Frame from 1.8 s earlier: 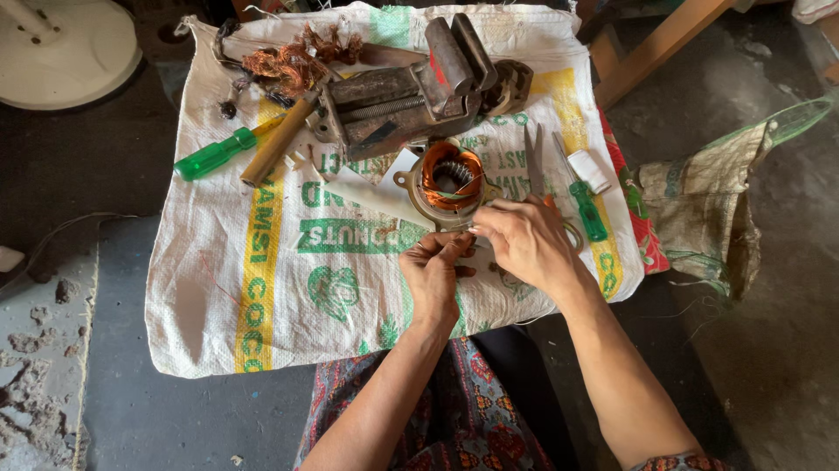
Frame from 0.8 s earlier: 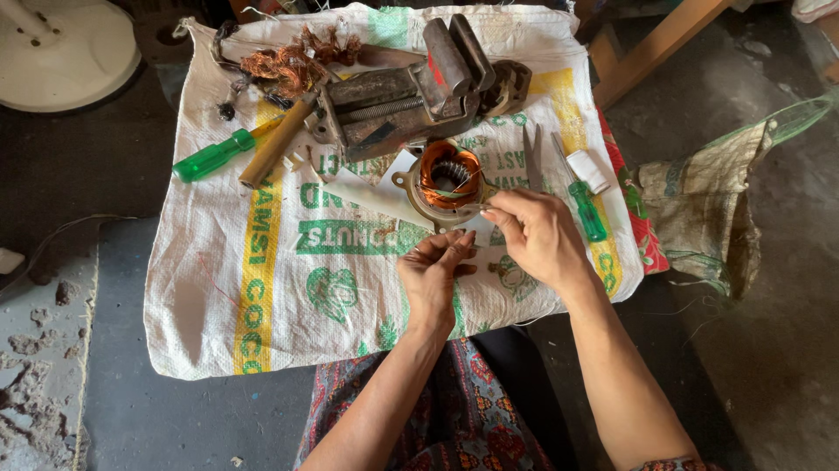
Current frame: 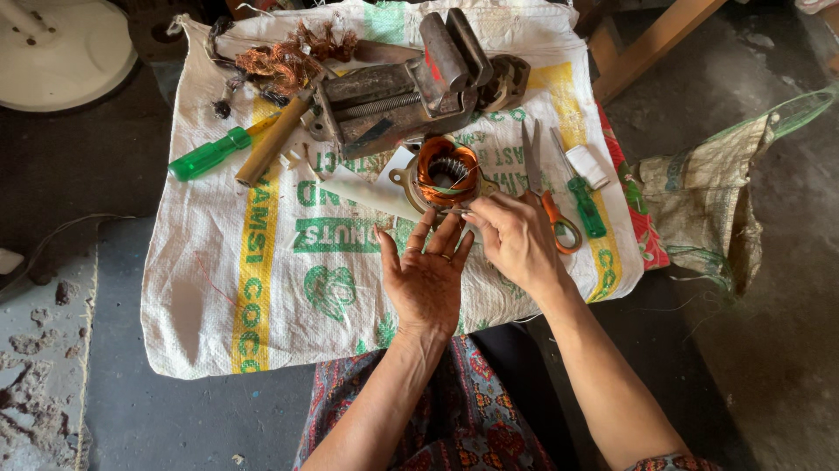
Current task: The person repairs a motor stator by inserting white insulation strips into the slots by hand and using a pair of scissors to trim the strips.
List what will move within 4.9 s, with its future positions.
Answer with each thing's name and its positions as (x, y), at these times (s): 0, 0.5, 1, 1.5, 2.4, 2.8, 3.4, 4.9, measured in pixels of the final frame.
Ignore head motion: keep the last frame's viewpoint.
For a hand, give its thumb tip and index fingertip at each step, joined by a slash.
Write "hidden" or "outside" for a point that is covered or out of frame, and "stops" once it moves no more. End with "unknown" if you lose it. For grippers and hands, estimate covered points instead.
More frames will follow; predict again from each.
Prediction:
thin metal scraping blade: (459, 212) (459, 229) (470, 223) (455, 215) (469, 224) (460, 237) (459, 212) (472, 198)
left hand: (377, 234)/(435, 209) (378, 242)/(435, 219) (370, 250)/(420, 222) (378, 239)/(427, 212) (377, 249)/(426, 221) (377, 234)/(426, 206) (381, 239)/(426, 209) (444, 230)/(467, 232)
right hand: (471, 215)/(471, 206) (478, 233)/(473, 224) (484, 222)/(479, 216) (469, 215)/(467, 211) (477, 224)/(478, 220) (480, 242)/(477, 234) (471, 209)/(466, 201) (483, 199)/(490, 205)

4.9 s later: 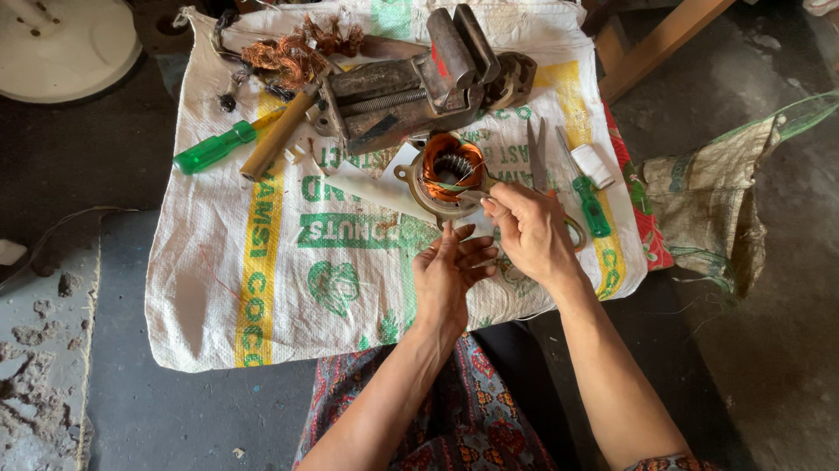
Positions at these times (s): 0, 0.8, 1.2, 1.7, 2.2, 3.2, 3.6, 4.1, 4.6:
thin metal scraping blade: (477, 196) (466, 210) (459, 221) (459, 218) (458, 213) (458, 217) (458, 213) (458, 218) (460, 228)
right hand: (488, 197)/(495, 203) (479, 210)/(478, 199) (477, 220)/(478, 219) (475, 215)/(478, 215) (474, 214)/(472, 211) (475, 217)/(472, 211) (478, 213)/(470, 208) (473, 217)/(469, 212) (481, 228)/(477, 224)

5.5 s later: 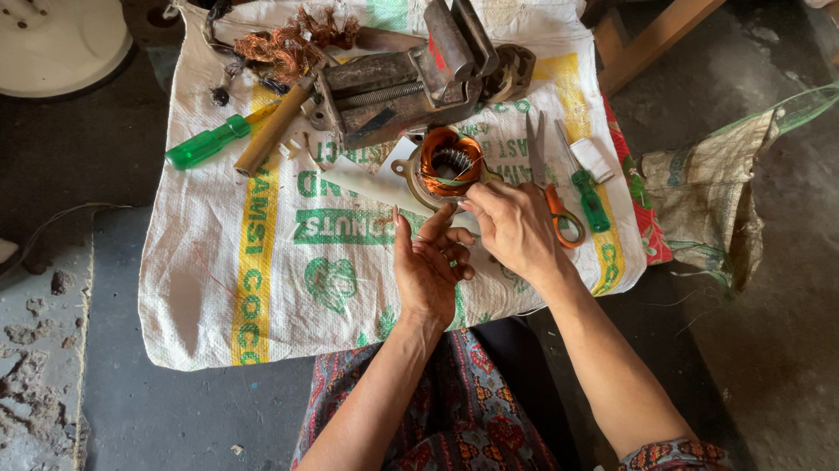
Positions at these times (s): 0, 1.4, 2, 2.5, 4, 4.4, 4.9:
thin metal scraping blade: (458, 204) (455, 209) (452, 226) (458, 205) (471, 227) (513, 181) (494, 183)
left hand: (393, 219)/(454, 208) (391, 219)/(456, 207) (385, 236)/(451, 227) (380, 224)/(453, 210) (391, 243)/(460, 230) (432, 235)/(431, 222) (450, 198)/(455, 180)
right hand: (470, 202)/(472, 199) (471, 208)/(471, 204) (463, 226)/(468, 223) (474, 202)/(475, 195) (480, 221)/(478, 227) (519, 182)/(532, 169) (465, 224)/(467, 214)

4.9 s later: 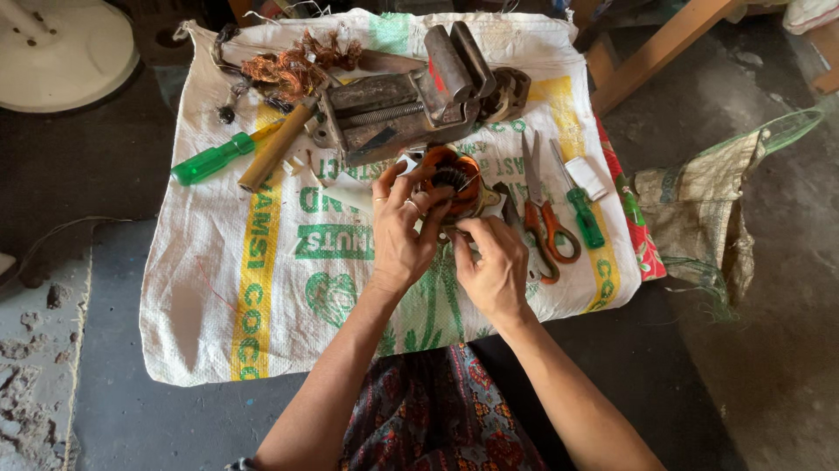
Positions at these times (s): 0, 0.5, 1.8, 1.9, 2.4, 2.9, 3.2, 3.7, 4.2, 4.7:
left hand: (442, 207)/(448, 189) (447, 215)/(454, 195) (450, 218)/(454, 201) stops
right hand: (457, 232)/(459, 222) (460, 218)/(468, 207) (451, 224)/(465, 202) (450, 222)/(466, 205) (457, 216)/(463, 208) (460, 206)/(460, 213) (463, 206)/(464, 217) (464, 219)/(465, 206) (459, 217)/(464, 214) (463, 212)/(460, 223)

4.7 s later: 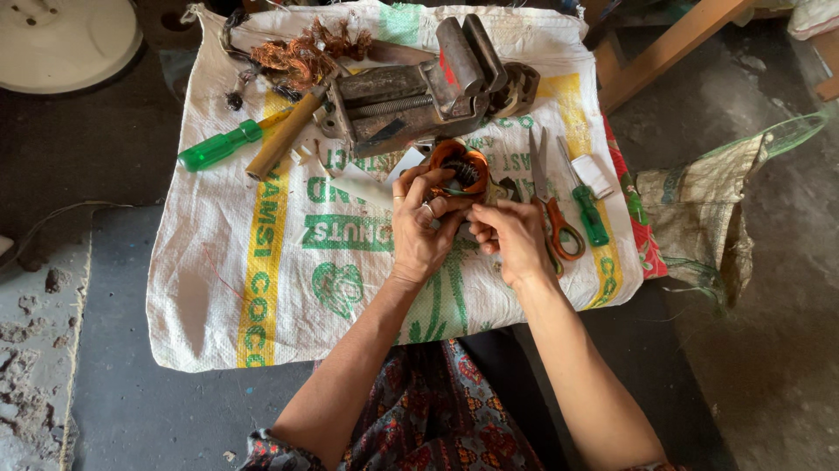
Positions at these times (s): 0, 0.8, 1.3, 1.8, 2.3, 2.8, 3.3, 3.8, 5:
thin metal scraping blade: (510, 188) (510, 188) (510, 188) (510, 188) (510, 188) (510, 188) (510, 188) (513, 198) (475, 222)
left hand: (468, 211)/(467, 198) (469, 213)/(468, 199) (469, 213)/(469, 201) (470, 213)/(466, 201) (469, 211)/(466, 199) (469, 210)/(466, 199) (469, 212)/(467, 197) (476, 225)/(477, 229) (468, 230)/(466, 217)
right hand: (478, 207)/(474, 218) (474, 212)/(478, 204) (480, 203)/(477, 209) (485, 215)/(490, 197) (493, 214)/(489, 206) (482, 211)/(482, 197) (493, 215)/(487, 205) (515, 215)/(528, 206) (489, 216)/(491, 210)

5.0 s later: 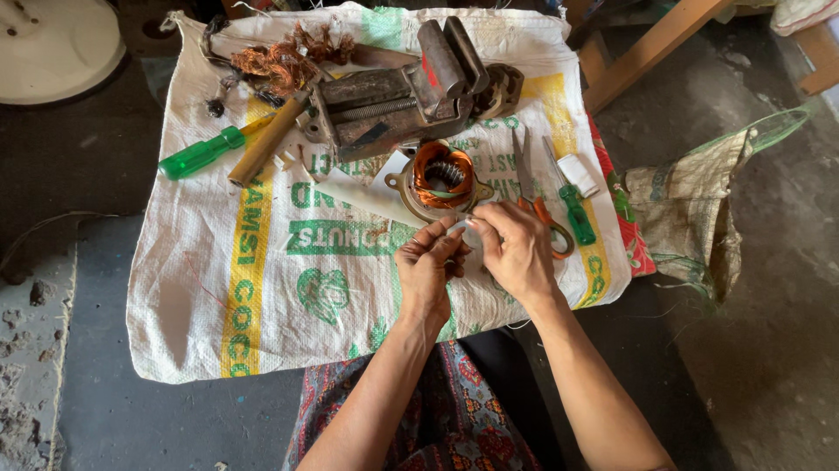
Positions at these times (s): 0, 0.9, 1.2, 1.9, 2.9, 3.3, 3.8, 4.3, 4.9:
thin metal scraping blade: (460, 225) (456, 227) (463, 224) (452, 231) (505, 216) hidden hidden hidden hidden
left hand: (456, 233)/(454, 220) (451, 239)/(451, 214) (453, 241)/(458, 229) (454, 245)/(457, 240) (439, 239)/(453, 238) (456, 235)/(454, 227) (450, 231)/(458, 225) stops
right hand: (475, 219)/(478, 213) (476, 227)/(473, 219) (476, 218)/(474, 213) (478, 230)/(471, 223) (519, 217)/(526, 194) (468, 218)/(465, 210) (463, 227)/(464, 223) (465, 230)/(469, 221) (465, 225)/(475, 210)

